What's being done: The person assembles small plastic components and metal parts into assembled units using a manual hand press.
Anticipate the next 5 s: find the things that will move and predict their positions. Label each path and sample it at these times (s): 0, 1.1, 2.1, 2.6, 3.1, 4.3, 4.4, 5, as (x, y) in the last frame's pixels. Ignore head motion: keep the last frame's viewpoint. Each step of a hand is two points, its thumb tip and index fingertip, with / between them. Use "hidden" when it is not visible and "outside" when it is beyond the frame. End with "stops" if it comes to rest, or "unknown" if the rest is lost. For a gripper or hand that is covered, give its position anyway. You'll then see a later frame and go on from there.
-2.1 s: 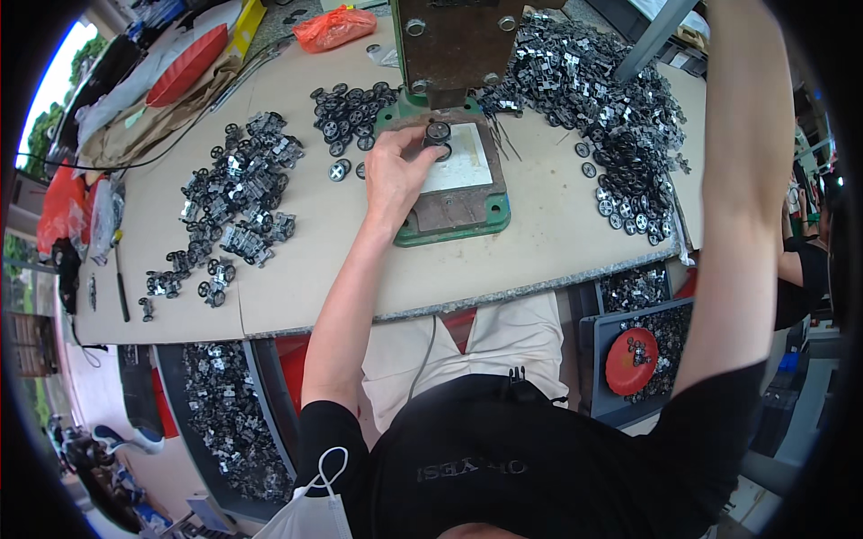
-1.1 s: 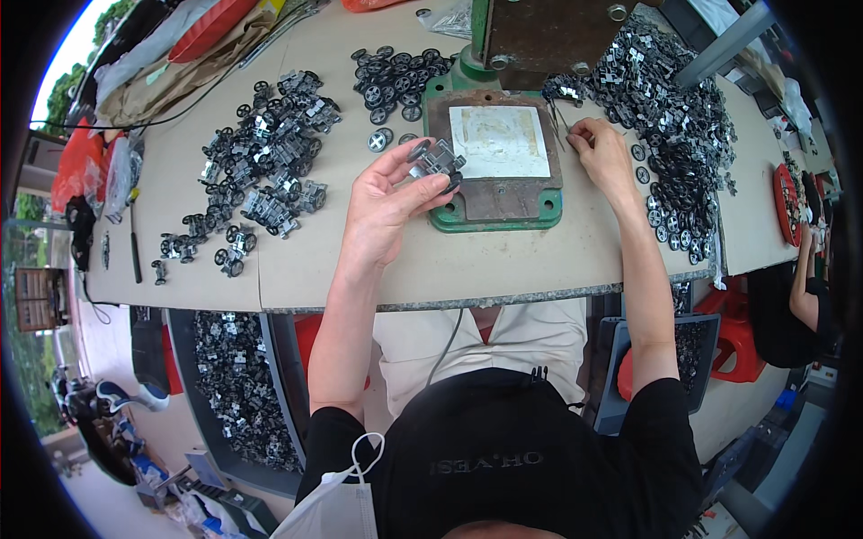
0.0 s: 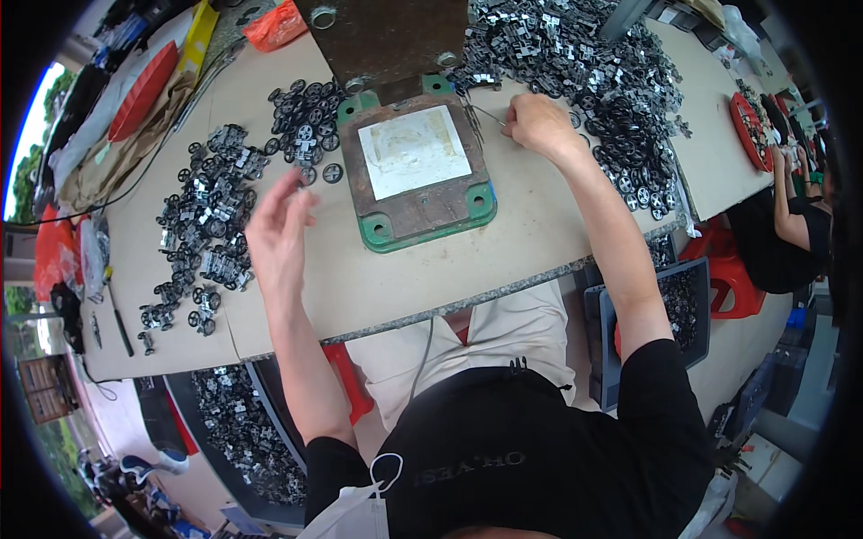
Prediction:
thin metal axle: (488, 115) (451, 245) hidden hidden hidden (479, 233) (478, 234) (476, 240)
grey toy chassis: hidden hidden (542, 83) (538, 131) (554, 217) (507, 208) (503, 212) (498, 217)
left hand: (311, 196)/(300, 175) (429, 257)/(441, 229) (429, 250)/(437, 225) (431, 254)/(439, 228) (431, 251)/(441, 225) (464, 255)/(455, 229) (465, 257)/(453, 230) (464, 262)/(452, 233)
right hand: (512, 123)/(515, 121) (457, 244)/(452, 233) (542, 78)/(542, 72) (552, 122)/(545, 107) (562, 225)/(561, 216) (513, 225)/(507, 198) (511, 227)/(505, 199) (504, 230)/(498, 205)

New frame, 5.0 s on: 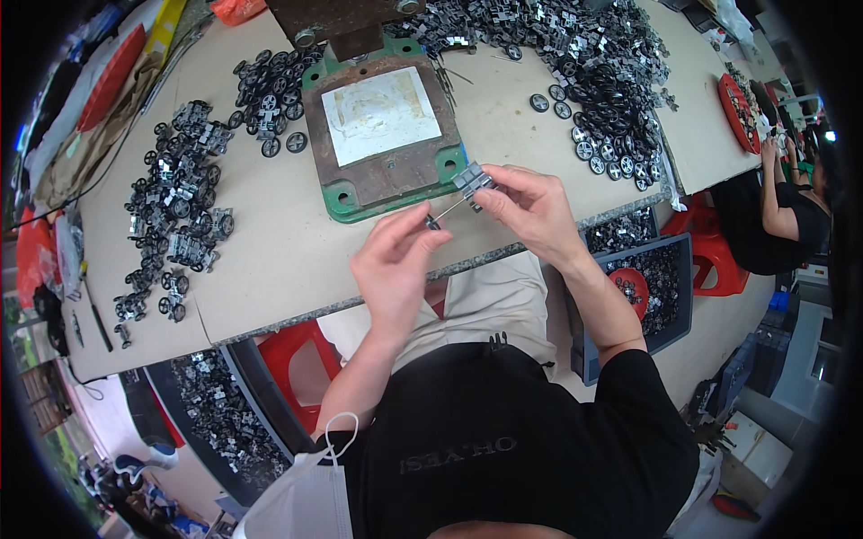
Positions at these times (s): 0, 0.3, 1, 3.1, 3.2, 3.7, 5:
black toy wheel: (433, 224) (438, 219) (442, 218) (442, 241) (424, 203) (374, 100) (372, 101)
thin metal axle: (450, 208) (449, 212) (473, 199) hidden hidden hidden hidden
grey toy chassis: (473, 183) (459, 196) (454, 205) (443, 217) (394, 153) (361, 90) (357, 92)
black toy wheel: (539, 102) (539, 102) (539, 102) (458, 202) (406, 142) (367, 77) (366, 79)
left hand: (437, 230)/(424, 200) (437, 225)/(431, 196) (446, 227)/(434, 190) (445, 225)/(442, 199) (405, 162)/(396, 140) (371, 98)/(357, 86) (370, 99)/(355, 90)
right hand: (480, 197)/(474, 171) (467, 208)/(461, 179) (464, 218)/(457, 196) (472, 209)/(463, 191) (492, 184)/(483, 164) (492, 200)/(488, 182) unknown

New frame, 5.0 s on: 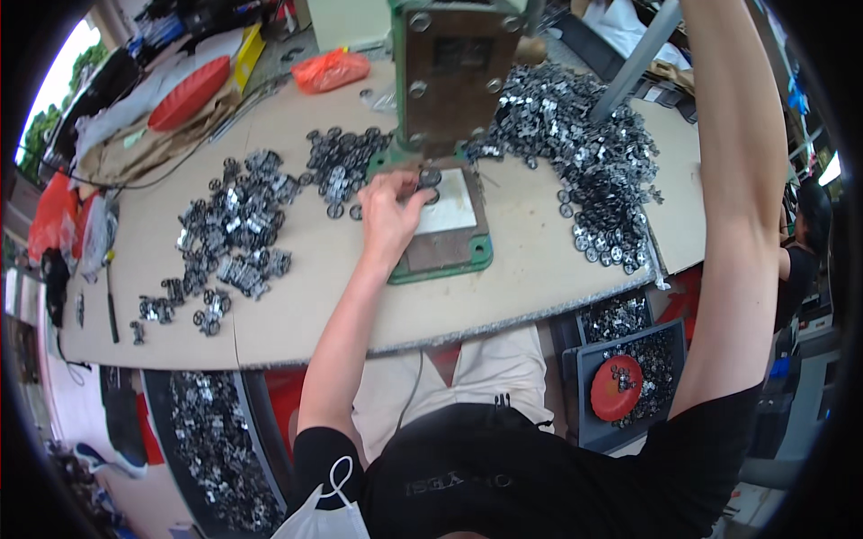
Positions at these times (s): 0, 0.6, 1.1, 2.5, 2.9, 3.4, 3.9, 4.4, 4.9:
grey toy chassis: (419, 186) (419, 195) (228, 212) hidden hidden hidden hidden hidden hidden
black toy wheel: (357, 212) (357, 212) (357, 212) (448, 285) (439, 293) (451, 294) (460, 294) (468, 296) (469, 296)
thin metal axle: hidden hidden hidden (458, 273) (472, 276) (460, 288) (466, 293) (474, 291) (483, 290)
left hand: (429, 194)/(418, 183) (425, 199)/(412, 187) (238, 205)/(222, 192) (437, 283)/(448, 269) (442, 302)/(441, 273) (457, 308)/(448, 274) (450, 304)/(451, 277) (455, 302)/(462, 280) (456, 303)/(464, 280)

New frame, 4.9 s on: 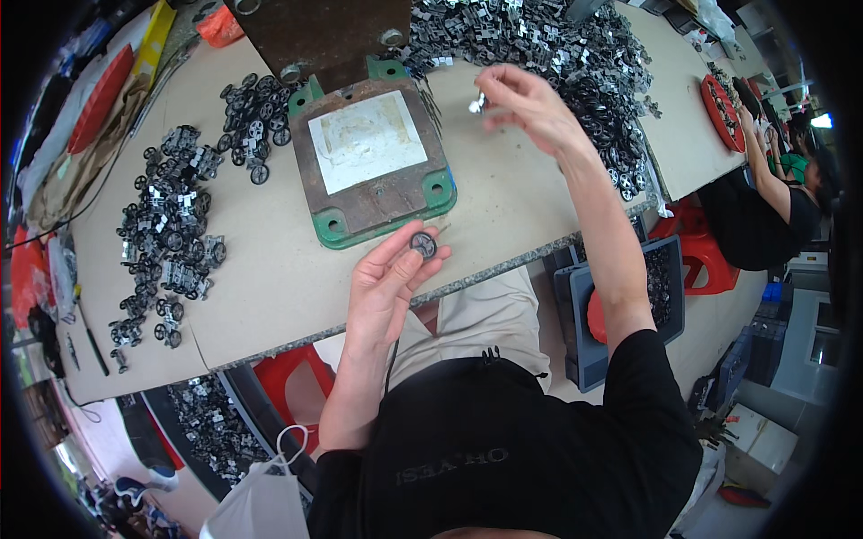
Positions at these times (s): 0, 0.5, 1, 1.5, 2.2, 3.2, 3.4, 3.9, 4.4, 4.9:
grey toy chassis: (479, 102) (493, 164) (479, 206) (479, 203) (453, 221) (429, 225) (434, 224) stops
black toy wheel: (496, 70) (496, 70) (496, 70) (496, 70) (496, 70) (496, 70) (498, 69) (490, 90) (488, 105) (493, 143)
left hand: (411, 253)/(418, 221) (421, 249)/(418, 216) (431, 253)/(427, 220) (431, 255)/(420, 221) (431, 255)/(424, 223) (401, 241)/(408, 217) (410, 242)/(415, 216) (411, 247)/(417, 218) unknown
right hand: (481, 84)/(476, 85) (487, 177)/(486, 147) (489, 210)/(471, 184) (484, 213)/(470, 182) (461, 235)/(445, 199) (489, 102)/(493, 89) (496, 68)/(510, 63) (518, 86)/(515, 79) (489, 103)/(487, 89) (504, 152)/(499, 134)

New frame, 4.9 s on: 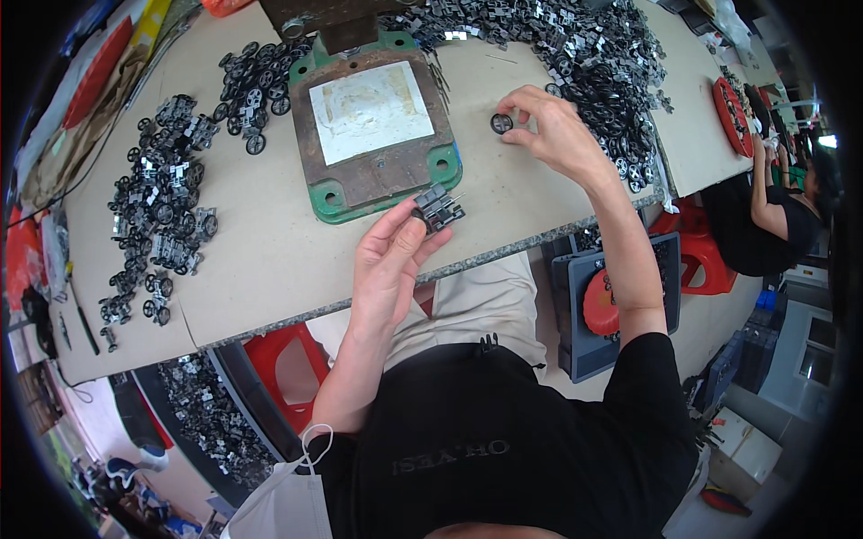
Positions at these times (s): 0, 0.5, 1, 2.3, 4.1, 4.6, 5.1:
black toy wheel: (419, 220) (422, 222) (425, 221) (367, 117) (376, 102) (350, 110) hidden
grey toy chassis: (438, 208) (439, 208) (442, 207) (352, 107) (363, 92) (337, 101) (204, 127)
black toy wheel: (502, 123) (478, 183) (472, 193) (360, 91) (371, 77) (345, 88) hidden
left hand: (412, 225)/(419, 197) (415, 225)/(423, 197) (418, 224)/(425, 197) (360, 120)/(355, 98) (369, 98)/(358, 87) (343, 103)/(328, 92) (217, 138)/(201, 129)
right hand: (513, 133)/(508, 114) (488, 194)/(462, 167) (483, 204)/(454, 173) (469, 200)/(451, 148) unknown

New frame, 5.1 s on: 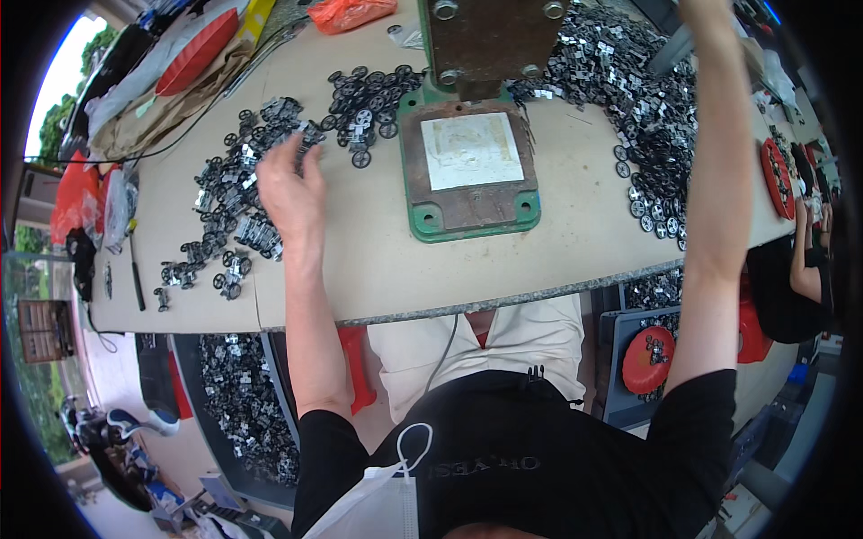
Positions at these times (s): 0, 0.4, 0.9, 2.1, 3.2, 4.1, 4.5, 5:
black toy wheel: (361, 158) (357, 172) (471, 259) (494, 258) (494, 260) (492, 251) stops
thin metal axle: hidden (558, 115) (523, 182) (507, 254) hidden (510, 236) stops
grey toy chassis: hidden hidden hidden hidden (605, 115) (535, 210) stops
left hand: (319, 151)/(303, 140) (357, 176)/(345, 169) (465, 267)/(468, 243) (474, 263)/(485, 241) (477, 263)/(487, 242) (485, 255)/(485, 233) stops
right hand: outside (570, 118)/(568, 113) (538, 185)/(530, 175) (530, 241)/(526, 218) (606, 118)/(606, 115) (543, 222)/(537, 198) (542, 222)/(535, 199) (542, 218)/(529, 201)

